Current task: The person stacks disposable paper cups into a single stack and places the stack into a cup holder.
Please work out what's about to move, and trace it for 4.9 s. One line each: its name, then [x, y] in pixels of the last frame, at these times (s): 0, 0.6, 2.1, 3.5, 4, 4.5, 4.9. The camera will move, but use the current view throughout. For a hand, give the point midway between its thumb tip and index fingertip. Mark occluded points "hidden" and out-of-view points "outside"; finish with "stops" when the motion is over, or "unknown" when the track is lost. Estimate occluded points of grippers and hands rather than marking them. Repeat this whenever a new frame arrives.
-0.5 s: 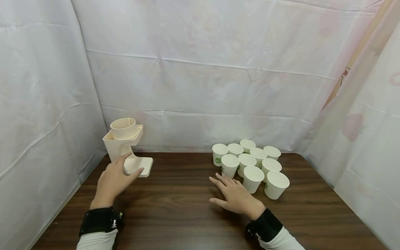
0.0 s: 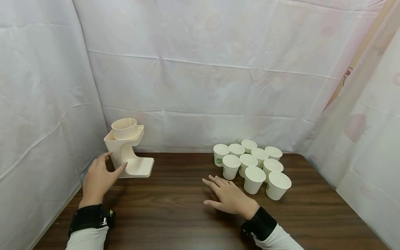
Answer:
cream plastic cup holder: [126, 147] [126, 148] [131, 148] [141, 153] [145, 155] [151, 159] [157, 161]
left hand: [114, 159] [113, 155] [118, 155] [129, 161] [133, 164] [139, 168] [145, 170]

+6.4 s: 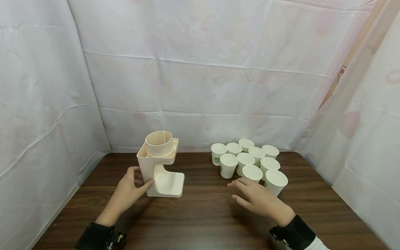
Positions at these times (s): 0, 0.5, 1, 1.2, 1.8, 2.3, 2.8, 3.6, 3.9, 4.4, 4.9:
white paper cup: [252, 174] [252, 174] [252, 174] [252, 174] [252, 174] [252, 174] [249, 181] [249, 182] [248, 183] [246, 183] [239, 185]
left hand: [144, 175] [143, 177] [149, 180] [152, 181] [165, 185] [179, 194] [189, 200] [195, 197] [197, 194] [202, 192] [206, 192]
right hand: [231, 193] [234, 187] [238, 180] [239, 179] [241, 174] [243, 172] [242, 173] [243, 173] [242, 174] [239, 178] [231, 180]

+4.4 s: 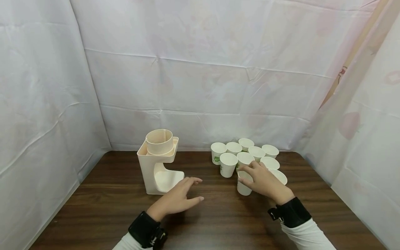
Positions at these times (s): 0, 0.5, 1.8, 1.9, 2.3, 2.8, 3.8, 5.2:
white paper cup: [246, 182] [239, 184] [220, 197] [219, 198] [217, 200] stops
white paper cup: [279, 178] [279, 178] [279, 178] [279, 178] [279, 178] [279, 178] [279, 178] [269, 184]
left hand: [201, 191] [206, 191] [221, 197] [221, 196] [223, 197] [222, 198] [222, 199] [222, 202]
right hand: [238, 177] [231, 179] [214, 195] [213, 196] [212, 197] [213, 196] [240, 181] [265, 176]

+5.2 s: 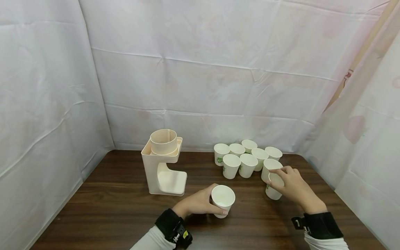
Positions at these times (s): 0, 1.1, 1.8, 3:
white paper cup: [276, 186] [274, 189] [264, 185] [241, 180]
right hand: [269, 178] [267, 182] [257, 177] [235, 174]

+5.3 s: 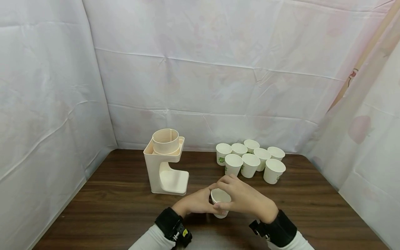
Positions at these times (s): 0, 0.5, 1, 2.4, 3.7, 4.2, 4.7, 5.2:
white paper cup: [274, 172] [274, 172] [274, 172] [274, 172] [272, 172] [272, 172] [273, 178] [273, 180]
right hand: [212, 199] [212, 200] [219, 199] [255, 173] [270, 162] [269, 163] [265, 171] [266, 175]

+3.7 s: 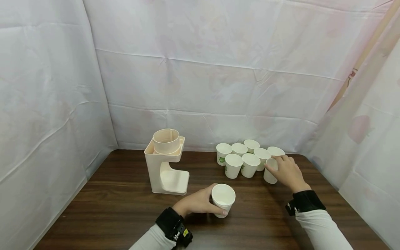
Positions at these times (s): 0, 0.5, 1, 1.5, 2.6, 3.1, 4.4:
white paper cup: [272, 172] [272, 172] [273, 177] [273, 179] [259, 172] [251, 170] [230, 186]
right hand: [270, 162] [269, 163] [265, 170] [266, 174] [255, 166] [249, 165] [225, 182]

